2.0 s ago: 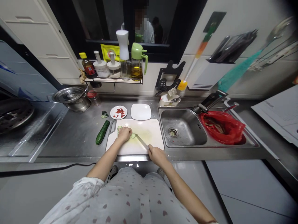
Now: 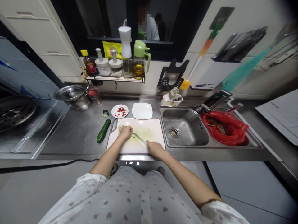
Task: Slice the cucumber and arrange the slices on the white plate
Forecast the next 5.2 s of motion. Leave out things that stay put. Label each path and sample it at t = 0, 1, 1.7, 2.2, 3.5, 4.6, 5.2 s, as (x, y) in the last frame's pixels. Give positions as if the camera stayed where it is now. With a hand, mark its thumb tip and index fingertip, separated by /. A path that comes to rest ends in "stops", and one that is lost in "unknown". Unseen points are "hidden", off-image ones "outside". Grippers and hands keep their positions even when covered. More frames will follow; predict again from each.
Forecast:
thin cucumber slice: (134, 135) (134, 135) (135, 135) (135, 134) (135, 134) (135, 135) (128, 139)
left hand: (130, 133)/(132, 133) (131, 133)/(132, 133) (131, 132)/(132, 133) (131, 132)/(132, 133) (132, 132)/(133, 134) (132, 135)/(133, 135) (127, 139)/(126, 138)

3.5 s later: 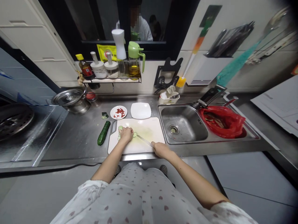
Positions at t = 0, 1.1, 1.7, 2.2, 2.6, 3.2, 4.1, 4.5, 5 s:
kitchen knife with black handle: (147, 142) (146, 144) (145, 143) (148, 138) (159, 135) stops
thin cucumber slice: (135, 134) (135, 135) (128, 139) (120, 141) stops
left hand: (131, 132)/(132, 134) (132, 135)/(133, 135) (127, 139)/(126, 138) (118, 140)/(118, 139) (118, 141)/(119, 139) (119, 139)/(119, 138) (133, 119)/(131, 118) (134, 118)/(132, 119) (134, 119)/(134, 119)
right hand: (155, 148)/(153, 146) (150, 148)/(150, 147) (150, 147)/(150, 147) (152, 144)/(152, 143) (161, 136)/(162, 135) (161, 132)/(163, 131) (158, 121)/(160, 121) (149, 116)/(152, 116) (149, 116)/(151, 116)

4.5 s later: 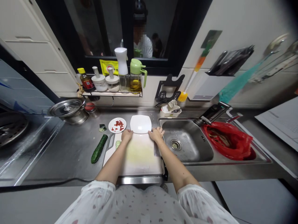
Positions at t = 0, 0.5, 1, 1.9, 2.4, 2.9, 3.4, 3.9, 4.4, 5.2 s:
square white plate: (141, 124) (141, 124) (140, 134) (137, 149) stops
thin cucumber slice: (116, 159) (116, 159) (116, 159) (116, 159) (116, 159) (116, 159) (116, 159) (116, 158) (131, 156) (133, 155)
left hand: (132, 132)/(131, 132) (133, 133)/(133, 133) (130, 144)/(128, 144) (128, 160)/(125, 161) (127, 161)/(125, 162) (126, 163)/(123, 162) (116, 161)/(112, 160) (117, 159)/(115, 159) (132, 156)/(129, 154) (132, 152)/(134, 157)
right hand: (149, 131)/(153, 131) (149, 131)/(151, 131) (149, 144)/(151, 142) (148, 160)/(149, 159) (147, 161)/(150, 159) (147, 161)/(149, 159) (148, 161)/(150, 153) (149, 159)/(148, 156) (133, 155)/(131, 153) (136, 155)/(134, 155)

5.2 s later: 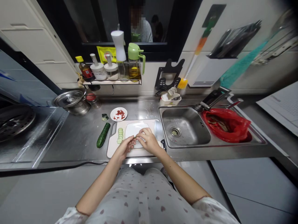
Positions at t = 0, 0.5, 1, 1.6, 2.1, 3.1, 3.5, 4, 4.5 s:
thin cucumber slice: (135, 138) (134, 135) (136, 135) (136, 134) (136, 134) (137, 132) (137, 129) stops
left hand: (134, 135)/(136, 140) (136, 138)/(133, 136) (137, 138)/(134, 135) (138, 136)/(135, 134) (135, 136)/(136, 133) (135, 132)/(136, 130) (135, 128)/(136, 127) (135, 127)/(136, 125) (135, 126)/(136, 124)
right hand: (137, 137)/(136, 138) (137, 139)/(136, 140) (138, 138)/(138, 141) (139, 137)/(139, 139) (138, 136)/(138, 138) (139, 136)/(138, 135) (138, 132)/(138, 131) stops

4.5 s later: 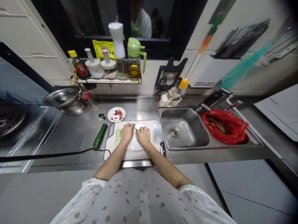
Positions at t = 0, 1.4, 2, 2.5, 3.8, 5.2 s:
thin cucumber slice: (117, 143) (117, 143) (117, 143) hidden (133, 138) (133, 136)
left hand: (134, 127)/(134, 125) (114, 142)/(113, 140) (116, 145)/(114, 144) unknown
right hand: (137, 133)/(137, 132) (146, 140)/(145, 138) (147, 142)/(145, 140) (146, 143)/(144, 141) (137, 140)/(133, 138) (136, 140)/(135, 144)

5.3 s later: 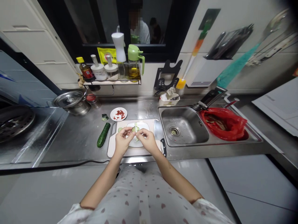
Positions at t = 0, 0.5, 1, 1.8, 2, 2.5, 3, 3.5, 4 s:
thin cucumber slice: (134, 130) (135, 127) (136, 125) (136, 125) (136, 125) (136, 125) (137, 124) stops
left hand: (135, 132)/(132, 129) (137, 129)/(133, 125) (135, 125)/(133, 124) (133, 128)/(133, 127) (133, 127)/(134, 126) (133, 127)/(134, 126) (133, 126)/(133, 126) (136, 126)/(135, 126) (136, 126)/(135, 126)
right hand: (137, 133)/(136, 136) (140, 127)/(139, 128) (140, 124)/(139, 124) (140, 123)/(138, 124) (140, 123)/(138, 124) (140, 124)/(138, 124) (142, 121)/(141, 121) (142, 126)/(141, 127) (143, 130)/(141, 131)

